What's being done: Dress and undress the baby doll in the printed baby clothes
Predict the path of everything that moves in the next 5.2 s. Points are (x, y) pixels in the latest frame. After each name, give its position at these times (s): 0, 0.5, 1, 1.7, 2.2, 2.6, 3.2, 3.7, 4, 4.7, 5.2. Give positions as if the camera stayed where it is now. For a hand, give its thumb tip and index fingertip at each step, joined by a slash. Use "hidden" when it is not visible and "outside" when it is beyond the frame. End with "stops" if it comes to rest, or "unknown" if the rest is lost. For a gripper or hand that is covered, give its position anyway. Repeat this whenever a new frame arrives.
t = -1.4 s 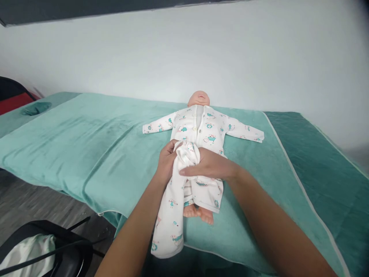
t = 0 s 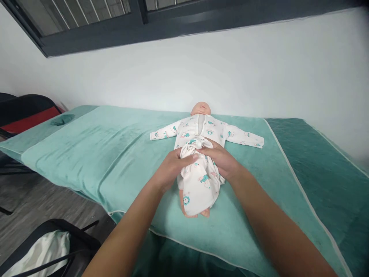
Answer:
printed baby pants: (199, 174) (199, 190) (210, 207) (202, 209) (193, 192) (192, 179) (193, 175) (196, 180) stops
printed baby shirt: (201, 129) (201, 129) (201, 129) (201, 129) (201, 129) (201, 129) (201, 129) (199, 132) (198, 130) (198, 137) (199, 140)
left hand: (199, 156)/(199, 158) (194, 171)/(197, 168) (202, 211)/(199, 211) (183, 209)/(180, 212) (170, 174)/(172, 178) (174, 159)/(174, 159) (169, 149)/(170, 146) (188, 157)/(189, 144) (189, 147)/(193, 143) (152, 141)/(153, 142) (147, 144)/(146, 142)
right hand: (194, 150)/(191, 144) (192, 163)/(193, 162) (198, 184)/(193, 185) (192, 183)/(201, 180) (189, 180)/(196, 173) (193, 164)/(198, 163) (188, 159)/(193, 159) (202, 154)/(206, 150) (205, 150)/(206, 153) (244, 132)/(245, 137) (270, 160)/(269, 155)

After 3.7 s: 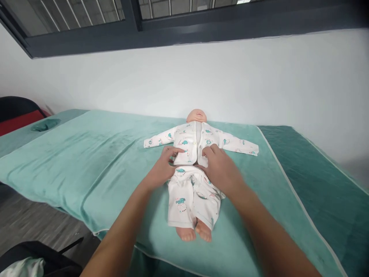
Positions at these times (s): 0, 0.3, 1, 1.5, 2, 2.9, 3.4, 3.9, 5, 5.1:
left hand: (185, 167)/(185, 154) (186, 157)/(190, 152) (146, 149)/(147, 150) (141, 153)/(140, 151) (153, 156)/(156, 150) (174, 180)/(173, 178) (174, 179)/(171, 178) (173, 169)/(171, 174) (170, 171)/(166, 172) (169, 168)/(165, 171)
right hand: (199, 164)/(203, 159) (202, 160)/(203, 163) (242, 142)/(242, 146) (267, 170)/(266, 164) (244, 167)/(242, 164) (216, 174)/(222, 178) (216, 160)/(220, 165) (215, 166)/(215, 171) (216, 171)/(216, 170) (217, 170)/(217, 168)

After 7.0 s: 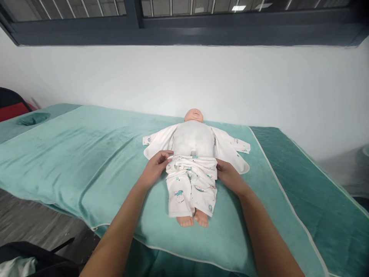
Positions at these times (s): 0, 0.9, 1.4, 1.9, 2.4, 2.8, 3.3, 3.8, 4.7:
printed baby pants: (192, 183) (193, 179) (194, 173) (194, 167) (191, 170) (190, 167) (191, 170) (191, 170) (191, 167)
baby doll: (193, 155) (193, 155) (194, 153) (194, 148) (190, 147) stops
left hand: (172, 160)/(170, 161) (174, 150)/(171, 154) (173, 134)/(171, 138) (184, 124)/(181, 127) (180, 131)/(177, 138) (180, 130)/(179, 133) (179, 128)/(177, 131) (180, 138)/(175, 143) (179, 148)/(182, 142)
right hand: (211, 171)/(207, 172) (216, 156)/(212, 152) (215, 141)/(214, 146) (215, 149)/(217, 152) (213, 141)/(213, 141) (200, 136)/(206, 138) (207, 128)/(211, 134) (210, 136)/(211, 141) (206, 150)/(203, 144)

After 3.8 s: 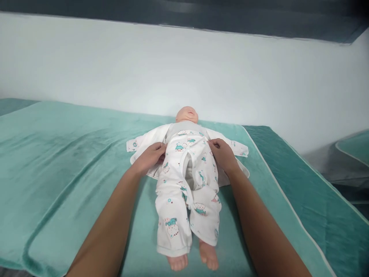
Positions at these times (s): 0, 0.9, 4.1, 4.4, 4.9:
left hand: (172, 147)/(167, 153) (172, 161)/(175, 151) (171, 148)/(173, 141) (172, 145)/(174, 138) (172, 141)/(175, 139)
right hand: (208, 142)/(209, 147) (205, 161)/(200, 152) unknown

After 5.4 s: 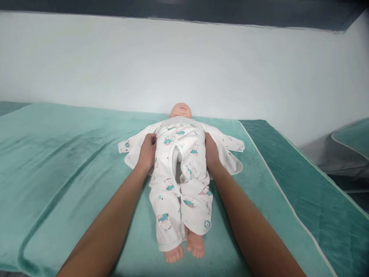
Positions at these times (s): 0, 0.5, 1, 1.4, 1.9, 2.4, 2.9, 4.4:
printed baby pants: (180, 179) (180, 180) (180, 181) (179, 184) (179, 183) (184, 178) (182, 174) (178, 170)
left hand: (160, 142)/(159, 139) (159, 141)/(158, 138) (161, 132)/(163, 131) (171, 134)/(171, 135) (170, 128)/(169, 130) (177, 120)/(173, 124) (163, 119)/(161, 119) (161, 142)/(164, 130)
right hand: (201, 139)/(198, 139) (205, 134)/(203, 134) (195, 132)/(195, 133) (189, 132)/(194, 133) (184, 131)/(186, 133) (192, 122)/(196, 125) (199, 121)/(202, 124) (203, 144)/(197, 138)

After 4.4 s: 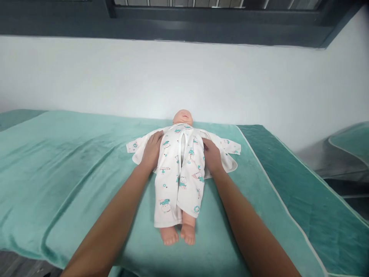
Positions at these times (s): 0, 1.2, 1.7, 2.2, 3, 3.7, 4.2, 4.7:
printed baby pants: (180, 171) (179, 167) (187, 170) (184, 174) (188, 177) (183, 176) (183, 175) (183, 172)
right hand: (202, 147)/(197, 141) (193, 145)/(193, 142) unknown

